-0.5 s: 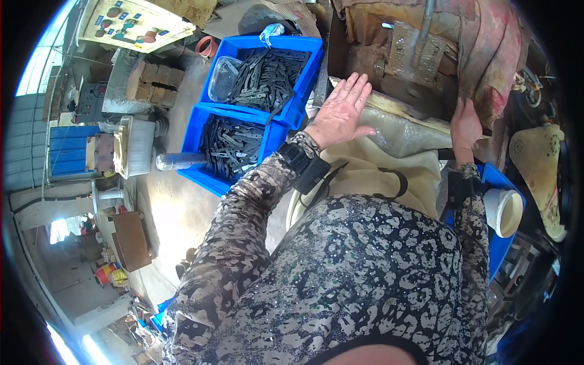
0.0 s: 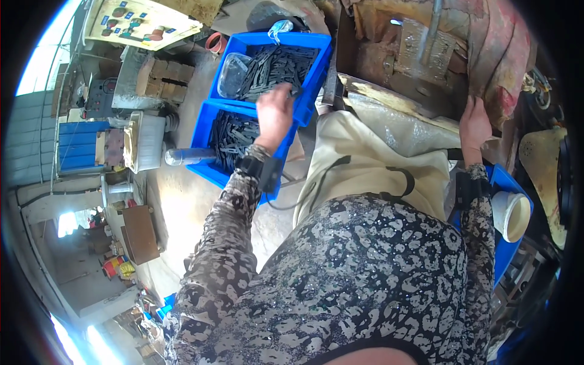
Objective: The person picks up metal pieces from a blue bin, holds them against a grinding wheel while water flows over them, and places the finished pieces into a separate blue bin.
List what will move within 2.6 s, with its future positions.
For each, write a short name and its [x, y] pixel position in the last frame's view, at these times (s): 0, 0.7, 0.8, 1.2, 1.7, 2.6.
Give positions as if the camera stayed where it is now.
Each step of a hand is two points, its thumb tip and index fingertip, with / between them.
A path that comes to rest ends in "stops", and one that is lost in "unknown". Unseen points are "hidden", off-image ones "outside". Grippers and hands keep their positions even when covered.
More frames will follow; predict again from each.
flat dark metal piece: hidden hidden [299, 59] [399, 40] [424, 60] [414, 57]
curved dark metal piece: hidden [467, 89] [468, 89] [462, 87] [424, 70] [418, 88]
left hand: [299, 106]/[292, 91] [278, 81]/[281, 83] [300, 68]/[302, 65] [382, 62]/[397, 56] [420, 82]/[421, 76] [411, 73]/[409, 73]
right hand: [468, 99]/[472, 101] [464, 97]/[468, 103] [465, 98]/[468, 104] [463, 95]/[465, 101] [420, 85]/[420, 78] [427, 114]/[446, 105]

